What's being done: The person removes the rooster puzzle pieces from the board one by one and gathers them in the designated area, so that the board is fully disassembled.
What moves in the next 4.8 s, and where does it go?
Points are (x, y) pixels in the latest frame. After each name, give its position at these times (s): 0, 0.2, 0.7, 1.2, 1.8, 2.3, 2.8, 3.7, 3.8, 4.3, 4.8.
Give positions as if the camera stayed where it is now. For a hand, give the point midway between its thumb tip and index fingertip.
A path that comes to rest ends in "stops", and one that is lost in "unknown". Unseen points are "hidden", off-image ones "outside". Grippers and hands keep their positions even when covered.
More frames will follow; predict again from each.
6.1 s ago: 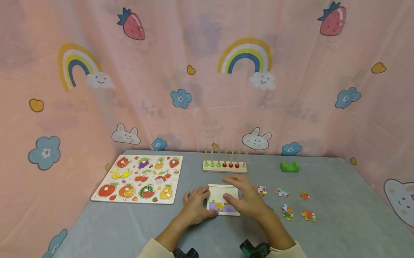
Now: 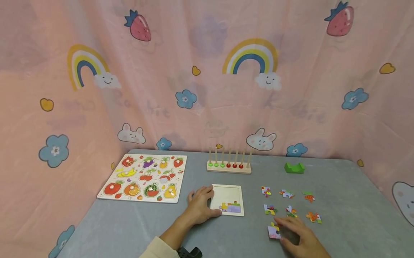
right hand: (280, 227) (281, 228) (280, 229) (279, 230) (282, 215) (272, 198) (253, 189) (235, 194) (234, 195) (235, 200) (234, 205)

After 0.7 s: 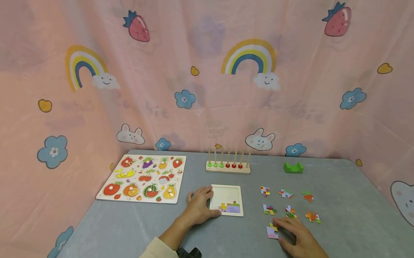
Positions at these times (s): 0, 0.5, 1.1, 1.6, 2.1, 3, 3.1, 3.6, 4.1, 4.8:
right hand: (280, 229) (279, 229) (281, 215) (271, 198) (252, 189) (234, 194) (234, 195) (234, 200) (233, 205) (236, 205)

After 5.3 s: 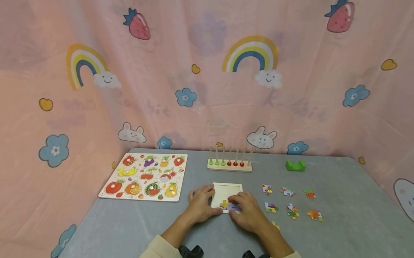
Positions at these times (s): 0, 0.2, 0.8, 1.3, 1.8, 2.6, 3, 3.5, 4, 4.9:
yellow and purple puzzle piece: (226, 205) (224, 206) (224, 206) (225, 206) (229, 198) (257, 199) (280, 206) (296, 216) (299, 229) (298, 235)
right hand: (235, 205) (234, 207) (231, 208) (231, 207) (236, 198) (263, 200) (284, 205) (301, 217) (303, 228) (302, 234)

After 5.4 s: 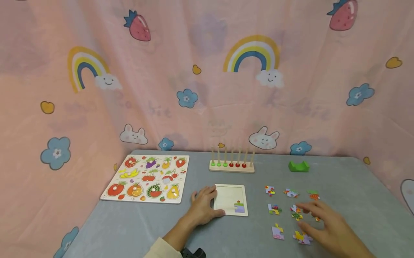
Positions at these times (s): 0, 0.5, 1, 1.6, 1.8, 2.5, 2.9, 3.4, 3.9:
purple and green corner puzzle piece: (239, 208) (239, 208) (239, 208) (239, 208) (239, 208) (239, 207) (239, 206) (242, 205) (254, 205)
right hand: (299, 214) (271, 195) (253, 193) (246, 198) (245, 201) (245, 206) (246, 205) (251, 203) (262, 204)

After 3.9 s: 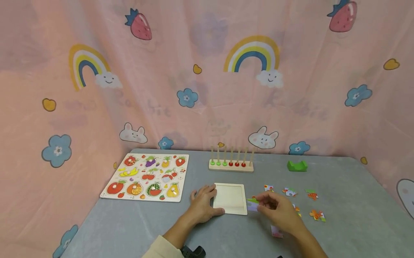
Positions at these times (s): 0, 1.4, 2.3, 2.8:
purple and green corner puzzle piece: (253, 204) (309, 223) (325, 237) (326, 238)
right hand: (261, 202) (316, 219) (329, 233) (331, 234)

